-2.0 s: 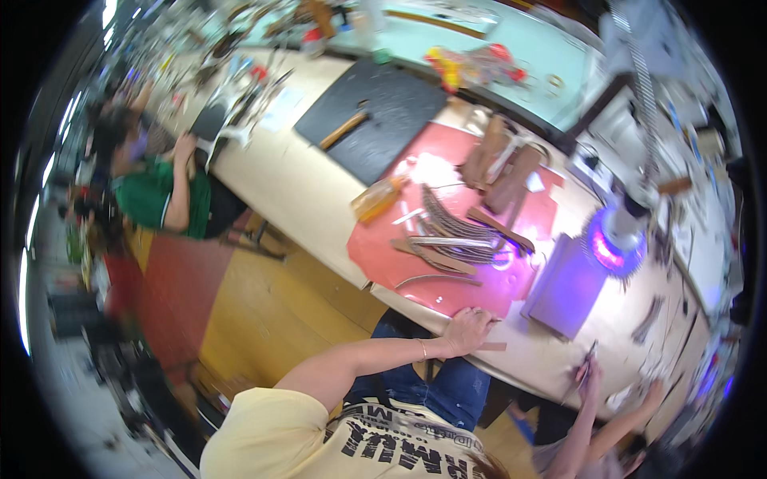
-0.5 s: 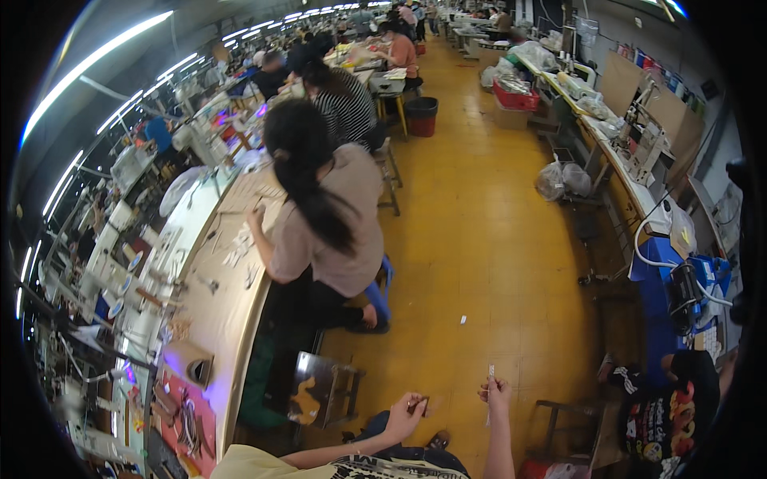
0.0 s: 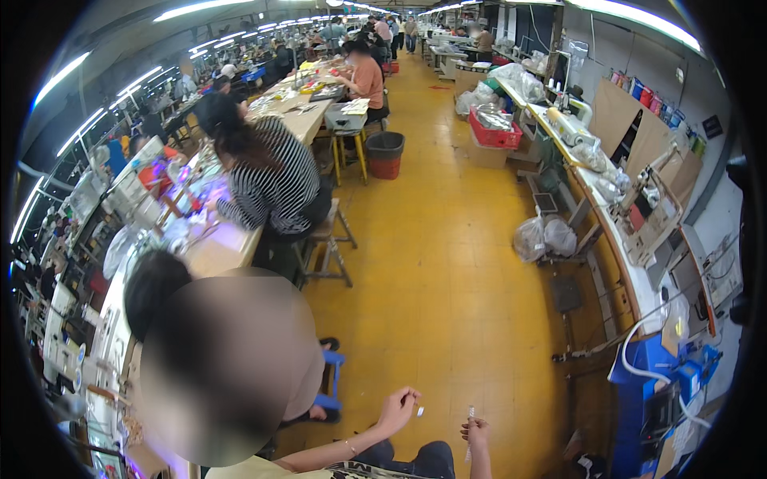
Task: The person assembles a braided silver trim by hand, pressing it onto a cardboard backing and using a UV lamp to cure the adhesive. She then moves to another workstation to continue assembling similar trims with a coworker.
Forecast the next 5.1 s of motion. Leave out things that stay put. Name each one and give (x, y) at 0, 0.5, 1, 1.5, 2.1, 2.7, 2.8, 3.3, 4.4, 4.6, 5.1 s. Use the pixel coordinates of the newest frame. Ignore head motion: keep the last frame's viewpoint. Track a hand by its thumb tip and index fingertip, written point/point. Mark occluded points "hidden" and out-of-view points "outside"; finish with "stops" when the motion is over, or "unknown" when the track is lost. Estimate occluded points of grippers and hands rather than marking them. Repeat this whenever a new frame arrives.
braided silver trim strip: (470, 431) (519, 240) (482, 105) (467, 84) (448, 74) (408, 65) (398, 64) (368, 66) (347, 67) stops
left hand: (410, 397)/(418, 399) (479, 245)/(485, 246) (463, 158)/(463, 162) (468, 114)/(468, 118) (445, 90)/(444, 92) (420, 73)/(419, 75) (414, 76)/(413, 77) (387, 69)/(386, 71) (354, 73)/(354, 74) (354, 73)/(354, 74) (339, 64)/(340, 66)
right hand: (470, 419)/(469, 421) (517, 238)/(516, 236) (482, 104)/(486, 105) (466, 84)/(468, 84) (449, 76)/(451, 76) (405, 65)/(404, 66) (396, 64)/(395, 64) (366, 65)/(365, 67) (346, 67)/(346, 68) stops

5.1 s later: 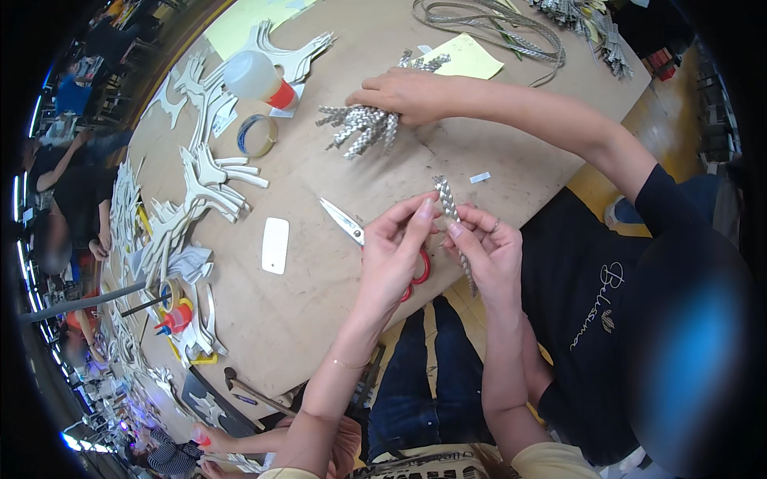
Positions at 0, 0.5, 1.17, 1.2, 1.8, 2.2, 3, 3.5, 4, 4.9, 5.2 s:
braided silver trim strip: (453, 223) (438, 228) (514, 217) (517, 215) (533, 135) stops
left hand: (422, 203)/(434, 197) (423, 223)/(429, 218) (399, 327)/(410, 320) (401, 327)/(412, 320) (410, 329)/(421, 323) (410, 330)/(421, 322) (418, 332)/(424, 320) (386, 307)/(393, 297) (462, 392)/(465, 382) (643, 315)/(640, 309) (684, 224)/(678, 219)
right hand: (451, 227)/(448, 208) (444, 239)/(440, 225) (520, 196)/(512, 191) (523, 193)/(515, 189) (531, 187)/(534, 180) (491, 217)/(493, 209) (478, 228)/(478, 219) (509, 160)/(506, 150) (458, 388)/(455, 379) (701, 252)/(697, 243) (696, 129)/(690, 125)

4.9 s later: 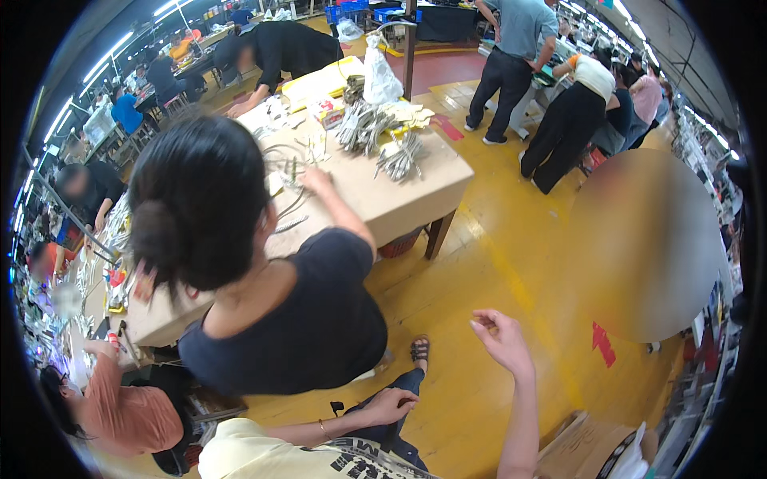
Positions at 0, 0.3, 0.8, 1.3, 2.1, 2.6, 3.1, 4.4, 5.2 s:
left hand: (414, 404)/(417, 399) (471, 303)/(470, 300) (421, 223)/(419, 225) (424, 208)/(419, 211) (424, 194)/(418, 198) (417, 189)/(412, 192) (408, 198)/(404, 200) (414, 200)/(409, 204) (416, 200)/(410, 204)
right hand: (478, 323)/(480, 316) (488, 195)/(490, 195) (400, 105)/(399, 104) (332, 61)/(332, 52) (396, 81)/(395, 80) (393, 99)/(392, 91) (392, 114)/(392, 109) (417, 141)/(416, 144) (413, 167)/(413, 169)

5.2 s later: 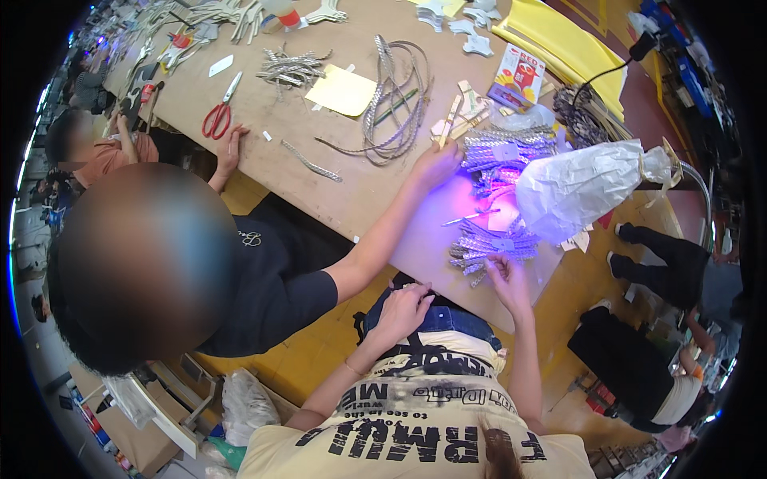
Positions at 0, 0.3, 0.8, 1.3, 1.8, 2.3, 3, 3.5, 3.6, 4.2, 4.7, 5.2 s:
right hand: (487, 261)/(488, 257) (484, 257)/(486, 252) (480, 251)/(482, 246) (483, 252)/(488, 246) (476, 254)/(481, 249) (476, 255)/(481, 248) stops

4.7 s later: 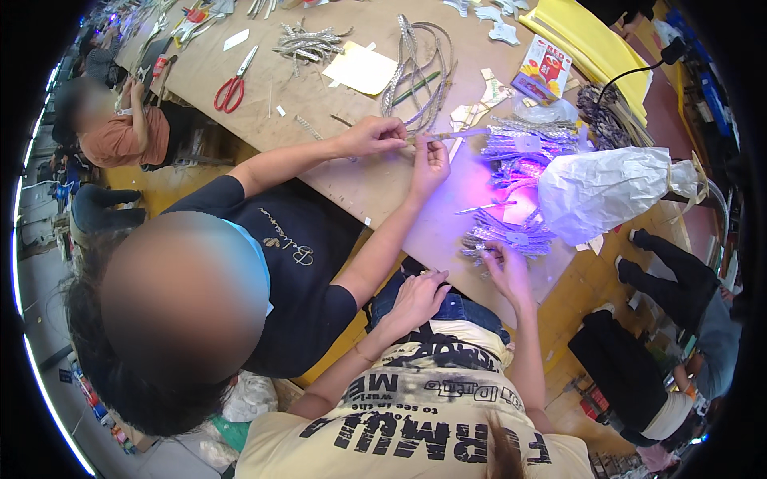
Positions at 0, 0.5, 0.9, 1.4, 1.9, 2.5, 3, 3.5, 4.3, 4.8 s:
small brown cardboard strip: hidden hidden hidden hidden hidden (443, 276) (449, 276) (448, 273) (439, 285) (434, 293)
left hand: (446, 287)/(444, 272) (444, 287)/(445, 273) (445, 287)/(445, 273) (446, 287)/(445, 275) (445, 286)/(445, 273) (450, 288)/(449, 274) (455, 290)/(452, 281) (457, 291)/(450, 288) (449, 294)/(447, 282) (431, 292)/(428, 283)
right hand: (484, 252)/(489, 246) (483, 253)/(488, 246) (483, 254)/(489, 246) (483, 253)/(488, 244) (476, 225)/(482, 215) (470, 229)/(476, 221) (451, 255)/(455, 243) (450, 259)/(455, 247) (445, 263)/(453, 251) (438, 267)/(442, 255)

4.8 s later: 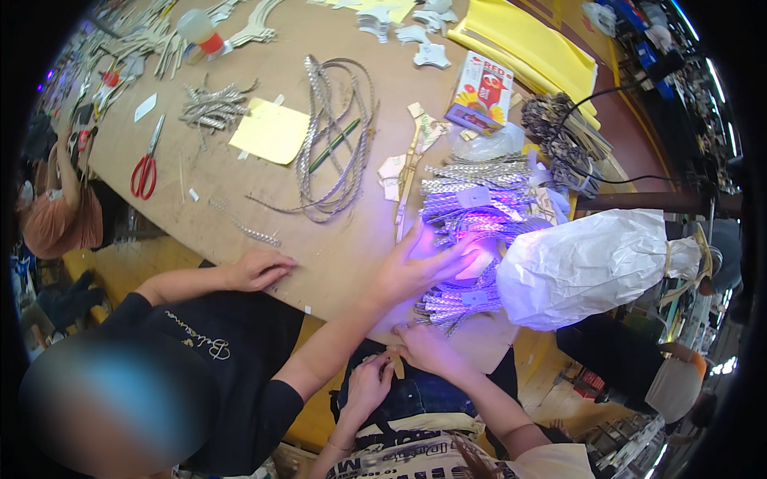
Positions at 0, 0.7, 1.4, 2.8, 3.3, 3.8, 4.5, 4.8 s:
red and white carton: (481, 92) (472, 80) (462, 69) stops
left hand: (392, 364)/(387, 353) (396, 358)/(387, 356) (405, 354)/(396, 342) unknown
right hand: (393, 340)/(395, 326) (459, 92)/(492, 80) (493, 143)/(485, 130) (498, 134)/(490, 114) (500, 125)/(493, 112) (510, 93)/(502, 82) (453, 200)/(440, 186) (421, 381)/(410, 372)

